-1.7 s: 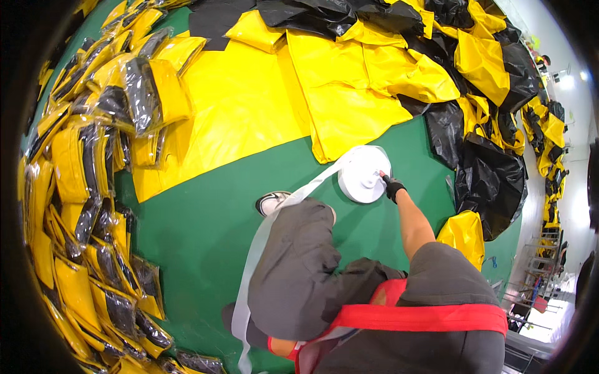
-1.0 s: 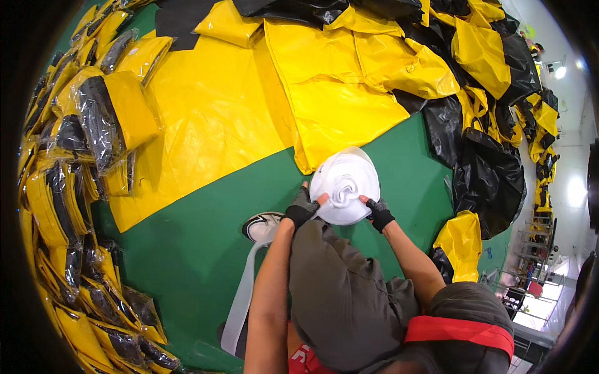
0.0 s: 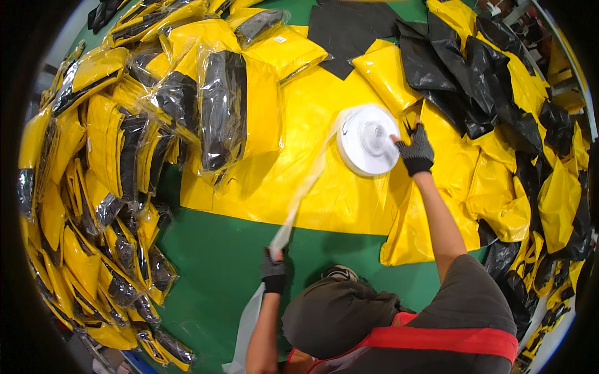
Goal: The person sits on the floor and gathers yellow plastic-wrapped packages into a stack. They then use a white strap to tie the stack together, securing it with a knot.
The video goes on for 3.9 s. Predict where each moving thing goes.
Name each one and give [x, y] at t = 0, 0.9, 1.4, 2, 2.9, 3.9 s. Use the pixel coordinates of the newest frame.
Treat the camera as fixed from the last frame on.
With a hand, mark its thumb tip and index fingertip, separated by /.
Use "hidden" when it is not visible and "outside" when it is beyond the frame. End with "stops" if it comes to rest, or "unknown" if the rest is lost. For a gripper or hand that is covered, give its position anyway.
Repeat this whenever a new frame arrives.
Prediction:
orange thread snips: hidden hidden hidden [315, 173] [257, 185] hidden
yellow and black wrapped package: [240, 108] [240, 108] [240, 108] [240, 108] [240, 108] [229, 221]
left hand: [285, 250]/[275, 244] outside [184, 326]/[176, 316] [221, 350]/[218, 347] [300, 234]/[283, 211] [221, 256]/[243, 242]
right hand: [391, 141]/[409, 129] [484, 18]/[482, 33] [335, 119]/[337, 110] [317, 181]/[318, 174] [267, 189]/[266, 178] [370, 188]/[374, 191]

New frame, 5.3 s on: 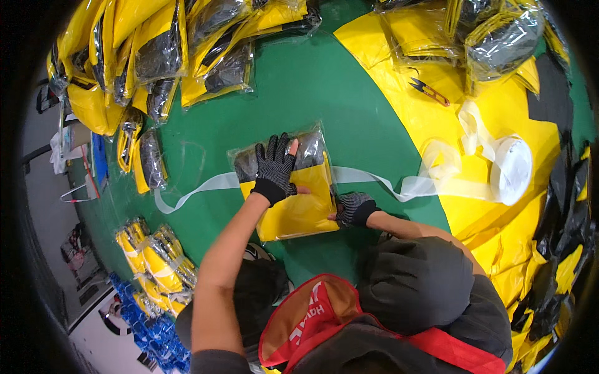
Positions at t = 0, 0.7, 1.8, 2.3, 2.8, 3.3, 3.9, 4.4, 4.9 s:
yellow and black wrapped package: [286, 185] [301, 182] [322, 222] [322, 222] [322, 222] hidden hidden hidden hidden
yellow and black wrapped package: [501, 42] [501, 42] [500, 173] [294, 97] [277, 147] [285, 179] [293, 174] stops
yellow and black wrapped package: hidden hidden hidden hidden hidden hidden [469, 17] [456, 3] outside
left hand: [307, 191]/[295, 140] [299, 174]/[296, 143] [407, 90]/[393, 52] [218, 94]/[226, 57] [234, 185]/[233, 166] [257, 219]/[247, 196] [242, 176]/[247, 167] outside outside
right hand: [330, 220]/[342, 207] [332, 219]/[342, 215] [522, 231]/[524, 217] outside [321, 135]/[324, 122] [307, 193]/[325, 172] [402, 111]/[402, 114] [481, 32]/[460, 32] [523, 63]/[501, 43]

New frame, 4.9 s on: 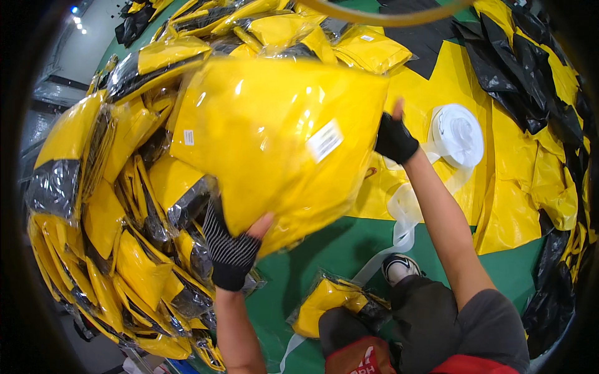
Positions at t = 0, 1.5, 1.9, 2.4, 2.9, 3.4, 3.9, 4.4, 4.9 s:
yellow and black wrapped package: [288, 150] [349, 91] [330, 118] [272, 213] [248, 216] [261, 317] [326, 323] [312, 295] [312, 295]
yellow wrapped package with label: hidden hidden hidden [227, 131] [227, 131] [227, 131] [227, 131] [227, 131] [241, 152]
left hand: [268, 215]/[240, 185] [368, 61]/[332, 16] [298, 137]/[289, 123] [279, 262]/[284, 245] [255, 251]/[264, 231] [264, 359]/[275, 343] [345, 343]/[342, 339] [283, 327]/[280, 324] [243, 196]/[232, 186]
right hand: [377, 102]/[353, 99] [390, 104]/[377, 102] [373, 131]/[359, 129] [315, 206]/[309, 169] [264, 196]/[265, 163] [322, 319]/[314, 290] [367, 323]/[356, 306] [348, 272]/[348, 258] [270, 147]/[276, 114]

